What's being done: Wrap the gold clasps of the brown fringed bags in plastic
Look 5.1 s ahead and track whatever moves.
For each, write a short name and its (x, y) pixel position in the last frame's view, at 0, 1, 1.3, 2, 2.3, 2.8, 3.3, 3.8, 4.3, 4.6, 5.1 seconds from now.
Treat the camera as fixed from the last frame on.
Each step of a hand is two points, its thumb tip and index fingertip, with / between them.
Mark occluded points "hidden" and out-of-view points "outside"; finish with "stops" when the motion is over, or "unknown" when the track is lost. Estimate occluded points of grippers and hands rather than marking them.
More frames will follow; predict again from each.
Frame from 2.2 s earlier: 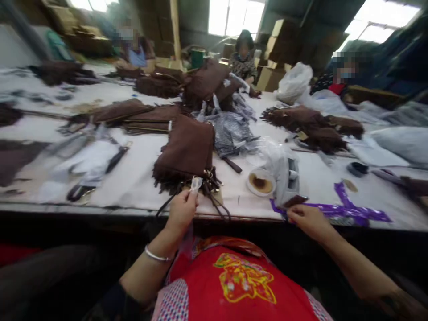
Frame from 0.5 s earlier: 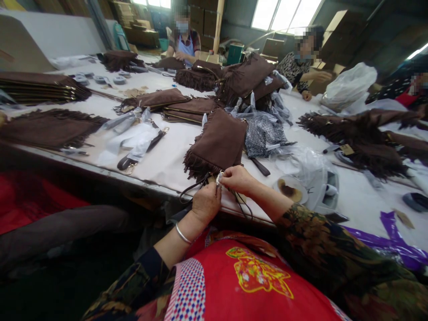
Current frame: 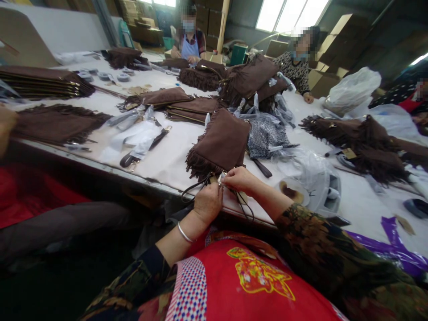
translucent plastic wrap piece: (221, 179) (222, 182) (222, 183) (220, 182) (222, 185) (224, 182) (228, 185) (225, 186) (228, 188) (228, 187) (226, 184)
left hand: (220, 188)/(217, 191) (221, 187)/(221, 185) (221, 186)/(222, 187) (222, 188)/(221, 194) (224, 190)/(223, 196) (223, 188)/(225, 197) (231, 195)/(232, 207) (230, 200)/(229, 204) (230, 193)/(232, 200) stops
right hand: (222, 182)/(225, 186) (224, 188)/(225, 188) (224, 191)/(223, 190) (223, 188)/(221, 189) (222, 194)/(222, 193) (233, 186)/(231, 189) (227, 188)/(230, 194) (224, 182)/(228, 186) stops

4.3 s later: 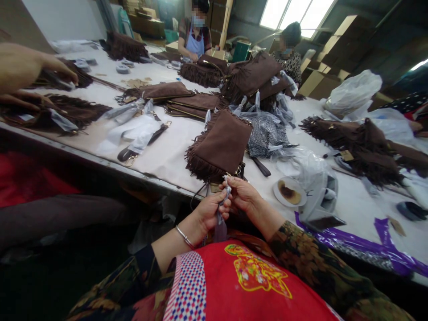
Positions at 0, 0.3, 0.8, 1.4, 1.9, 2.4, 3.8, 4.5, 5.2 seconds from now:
left hand: (229, 190)/(231, 197) (229, 191)/(230, 197) (231, 190)/(229, 198) (229, 190)/(229, 190) (214, 219)/(212, 219) (203, 224)/(200, 220) (239, 183)/(243, 182) stops
right hand: (223, 177)/(226, 183) (224, 176)/(228, 182) (225, 177)/(225, 183) (230, 184)/(227, 188) (252, 194)/(248, 190) (247, 187)/(244, 185) (275, 208)/(277, 201) (316, 195)/(333, 193) (305, 170)/(299, 170)

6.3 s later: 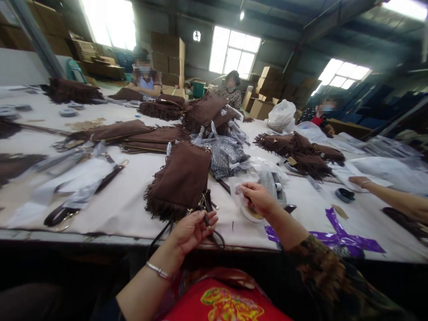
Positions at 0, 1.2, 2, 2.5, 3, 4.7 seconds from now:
translucent plastic wrap piece: (239, 191) (217, 245) (205, 214) (208, 220) (193, 217) (191, 221)
left hand: (206, 213)/(205, 214) (208, 213)/(209, 215) (205, 214)/(204, 217) (201, 204)/(203, 207) (196, 212)/(195, 219) (191, 218)/(194, 230)
right hand: (238, 186)/(236, 192) (216, 237)/(216, 240) (201, 207)/(204, 212) (198, 206)/(200, 209) (203, 214)/(192, 211) (192, 218)/(195, 221)

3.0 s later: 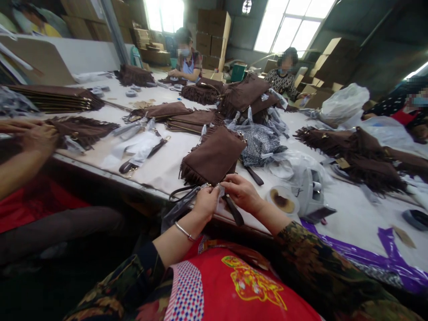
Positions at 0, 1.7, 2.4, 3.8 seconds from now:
left hand: (222, 187)/(221, 192) (218, 190)/(219, 201) (219, 191)/(219, 202) (221, 199)/(215, 201)
right hand: (229, 190)/(219, 185) (218, 190)/(221, 194) (216, 188)/(219, 195) (221, 194)/(225, 197)

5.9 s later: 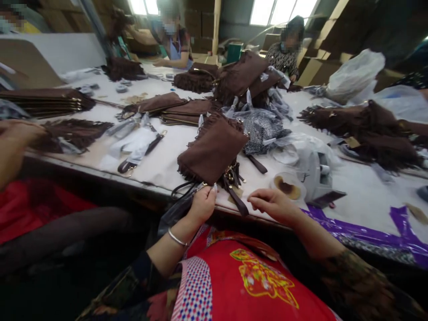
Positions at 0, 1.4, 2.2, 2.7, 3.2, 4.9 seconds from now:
translucent plastic wrap piece: (213, 189) (215, 190) (218, 192) (215, 200) (218, 203) hidden
right hand: (251, 201)/(250, 207) (220, 193)/(217, 195) (214, 186)/(222, 195) (212, 184)/(219, 191) (224, 195)/(222, 193) unknown

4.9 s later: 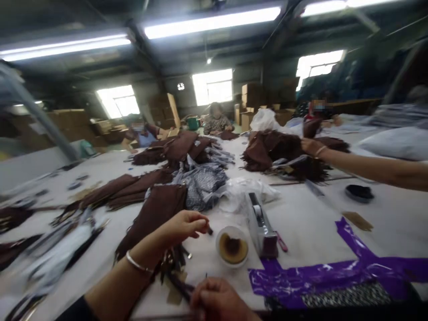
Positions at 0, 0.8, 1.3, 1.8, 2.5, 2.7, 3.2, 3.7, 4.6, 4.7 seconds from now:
brown fringed bag: hidden (142, 235) (131, 240) (141, 234) (133, 234) (135, 231) (135, 235) (145, 231) (141, 231) (141, 232)
left hand: (209, 222)/(210, 225) (154, 284)/(156, 285) (160, 273)/(168, 281) (163, 280)/(167, 273) (145, 249)/(145, 252) (128, 243)/(128, 244) (138, 251)/(139, 252) (162, 263)/(164, 262) (158, 263)/(160, 263) (157, 263)/(161, 263)

